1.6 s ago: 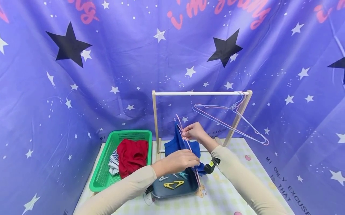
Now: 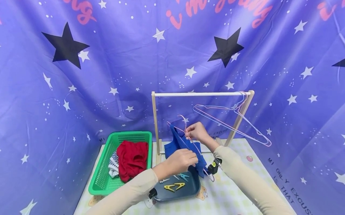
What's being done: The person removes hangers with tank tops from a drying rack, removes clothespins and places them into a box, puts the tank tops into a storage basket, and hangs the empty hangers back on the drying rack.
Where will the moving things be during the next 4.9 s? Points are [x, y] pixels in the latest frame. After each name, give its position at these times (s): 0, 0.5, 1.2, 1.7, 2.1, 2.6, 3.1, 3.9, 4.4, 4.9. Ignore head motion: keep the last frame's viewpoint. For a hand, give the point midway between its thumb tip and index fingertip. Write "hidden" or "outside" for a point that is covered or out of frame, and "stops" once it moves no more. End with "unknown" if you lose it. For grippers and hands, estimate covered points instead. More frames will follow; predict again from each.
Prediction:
blue tank top: [184, 148] [189, 153] [190, 151] [188, 149] [186, 147] [187, 146] stops
pink wire hanger: [190, 141] [190, 138] [191, 132] [191, 130] [191, 127] [192, 123] [192, 122] [191, 122] [192, 123] [194, 123]
light blue clothespin: hidden [180, 148] [175, 147] [176, 156] [178, 165] [184, 178] [187, 185] stops
left hand: [201, 163] [185, 148] [182, 149] [182, 157] [182, 168] [190, 181] [193, 186] stops
right hand: [190, 135] [192, 133] [194, 128] [194, 126] [195, 122] [197, 119] stops

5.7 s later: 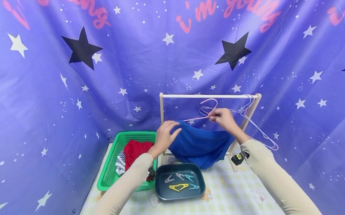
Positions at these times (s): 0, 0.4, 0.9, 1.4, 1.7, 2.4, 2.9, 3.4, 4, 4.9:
blue tank top: [201, 145] [197, 147] [194, 149] [192, 149] [191, 149] [186, 147] [186, 148] [191, 150] [189, 150] [193, 157]
pink wire hanger: [210, 122] [205, 124] [198, 126] [197, 127] [197, 127] [201, 127] [204, 128] [209, 129] [206, 129] [194, 138]
left hand: [186, 128] [183, 125] [179, 131] [175, 132] [172, 131] [162, 131] [162, 133] [168, 134] [173, 133] [199, 147]
right hand: [214, 119] [209, 120] [204, 122] [202, 124] [202, 124] [206, 125] [210, 125] [216, 126] [213, 125] [197, 129]

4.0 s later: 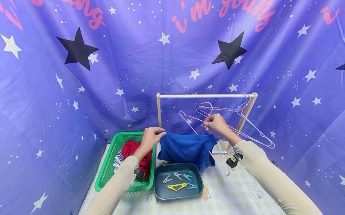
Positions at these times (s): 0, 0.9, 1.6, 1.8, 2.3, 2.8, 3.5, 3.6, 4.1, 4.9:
blue tank top: [187, 150] [190, 156] [189, 157] [188, 158] [191, 160] [191, 160] [186, 156] [185, 155] [180, 148] [175, 135]
pink wire hanger: [203, 128] [192, 137] [187, 138] [187, 136] [184, 125] [185, 116] [198, 119] [200, 121] [206, 129] [208, 135]
left hand: [171, 133] [197, 146] [200, 147] [200, 148] [201, 155] [199, 159] [187, 148] [185, 145] [176, 130] [170, 110]
right hand: [210, 124] [194, 129] [189, 129] [189, 127] [190, 118] [192, 111] [205, 114] [208, 116] [214, 125] [216, 130]

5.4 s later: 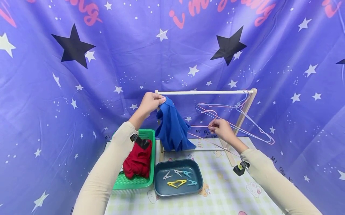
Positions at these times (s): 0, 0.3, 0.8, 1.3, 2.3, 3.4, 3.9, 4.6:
blue tank top: [173, 127] [173, 123] [171, 118] [160, 111] [123, 103] [132, 125] [131, 136] [134, 143]
left hand: [169, 100] [171, 94] [166, 80] [150, 56] [104, 50] [120, 82] [126, 108] [132, 124]

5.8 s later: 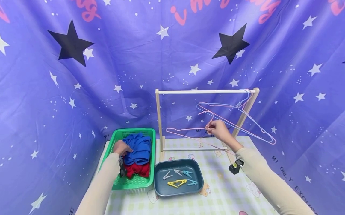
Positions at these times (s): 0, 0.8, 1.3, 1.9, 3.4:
pink wire hanger: [205, 134] [207, 130] [224, 110] [233, 112] [234, 113]
left hand: [134, 151] [151, 146] [157, 157] stops
right hand: [212, 130] [215, 125] [231, 104] [240, 106] [240, 108]

